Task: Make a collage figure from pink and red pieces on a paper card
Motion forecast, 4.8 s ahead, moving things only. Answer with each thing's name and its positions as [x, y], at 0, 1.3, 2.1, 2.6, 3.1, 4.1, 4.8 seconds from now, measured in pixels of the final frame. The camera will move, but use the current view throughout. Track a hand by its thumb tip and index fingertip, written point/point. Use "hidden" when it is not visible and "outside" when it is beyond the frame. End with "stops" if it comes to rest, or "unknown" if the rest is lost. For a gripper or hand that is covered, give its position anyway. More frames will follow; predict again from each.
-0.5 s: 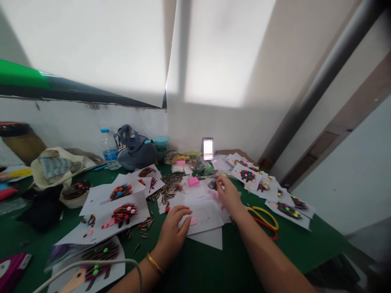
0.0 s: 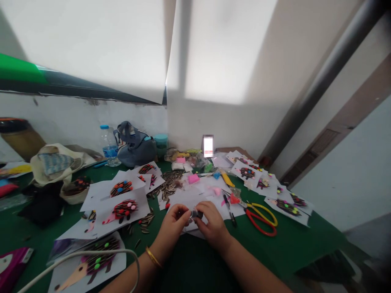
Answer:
small bag of black clay: [197, 214] [195, 217] [198, 216] [198, 217] [198, 216] [217, 195] [218, 194]
left hand: [192, 212]/[187, 212] [193, 218]/[194, 219] [189, 215]/[190, 215] [189, 213]/[189, 216] [189, 213]/[193, 210] [187, 210]/[185, 217] [190, 213]/[186, 220]
right hand: [197, 217]/[195, 211] [197, 217]/[193, 218] [199, 215]/[197, 217] [199, 215]/[197, 217] [199, 215]/[197, 217] [220, 199]/[215, 192] [222, 199]/[218, 191]

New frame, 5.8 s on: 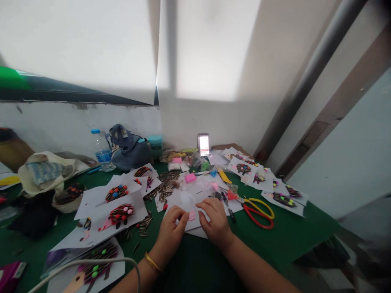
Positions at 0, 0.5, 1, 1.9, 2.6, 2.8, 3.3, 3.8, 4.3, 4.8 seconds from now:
right hand: [202, 212]/[196, 206] [199, 215]/[193, 210] [192, 220]/[190, 217] [196, 212]/[193, 211] [195, 212]/[192, 209] [195, 212]/[193, 213] [199, 214]/[193, 213] [198, 215]/[192, 213] [223, 202]/[217, 188] [219, 200]/[215, 192]

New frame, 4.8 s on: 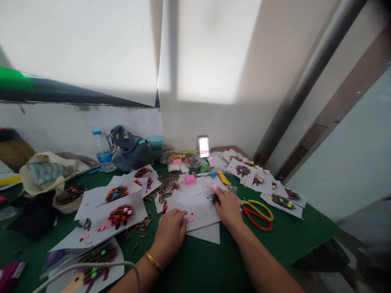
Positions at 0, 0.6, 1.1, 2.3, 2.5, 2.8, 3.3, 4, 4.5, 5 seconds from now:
small bag of brown clay: [173, 186] [173, 186] [174, 185] [192, 213] stops
right hand: [218, 201]/[214, 193] [218, 198]/[216, 188] [176, 185]/[171, 179] [189, 220]/[187, 206] [190, 216]/[188, 212] [190, 217]/[187, 217] [191, 216]/[189, 217] stops

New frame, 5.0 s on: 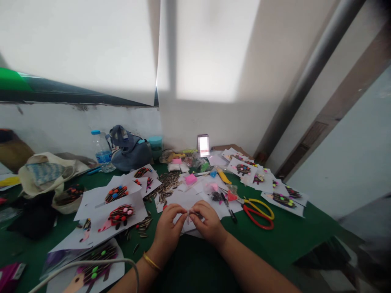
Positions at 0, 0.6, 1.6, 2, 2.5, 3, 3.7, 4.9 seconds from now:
small bag of brown clay: [195, 214] [195, 214] [197, 213] [208, 202] [208, 203] [196, 213] [194, 215] [198, 212]
left hand: [186, 213]/[186, 214] [184, 212]/[187, 213] [179, 208]/[181, 212] [180, 208]/[181, 210] [183, 212]/[185, 210] [187, 215]/[190, 211] [187, 214]/[187, 215] [182, 209]/[186, 209]
right hand: [191, 215]/[190, 215] [191, 215]/[190, 215] [192, 213]/[191, 214] [206, 201]/[204, 202] [206, 201]/[204, 202] [194, 215]/[192, 215] [193, 214]/[193, 216] [196, 211]/[196, 212]

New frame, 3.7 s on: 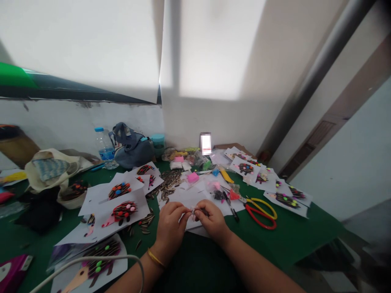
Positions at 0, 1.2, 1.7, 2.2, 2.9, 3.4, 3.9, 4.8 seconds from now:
small bag of brown clay: [196, 213] [200, 210] stops
right hand: [195, 212]/[196, 214] [198, 209]/[198, 210] stops

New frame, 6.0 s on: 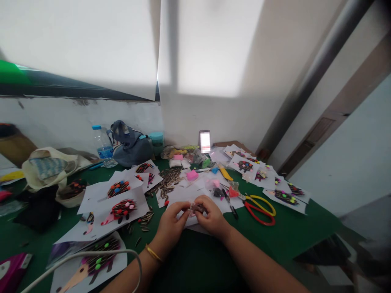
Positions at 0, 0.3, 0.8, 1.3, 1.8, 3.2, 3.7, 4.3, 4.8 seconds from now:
left hand: [188, 211]/[191, 206] [186, 208]/[187, 201] [183, 205]/[186, 200] [186, 209]/[185, 208] [187, 207]/[184, 205] [188, 205]/[188, 203] [190, 210]/[189, 209] [186, 204]/[187, 208] [189, 211]/[189, 211]
right hand: [199, 213]/[194, 209] [195, 209]/[192, 203] [197, 206]/[195, 197] [199, 203]/[194, 204] [197, 206]/[198, 207] [194, 209]/[193, 207] [196, 208]/[194, 202] [198, 205]/[199, 209] [195, 206]/[198, 209]

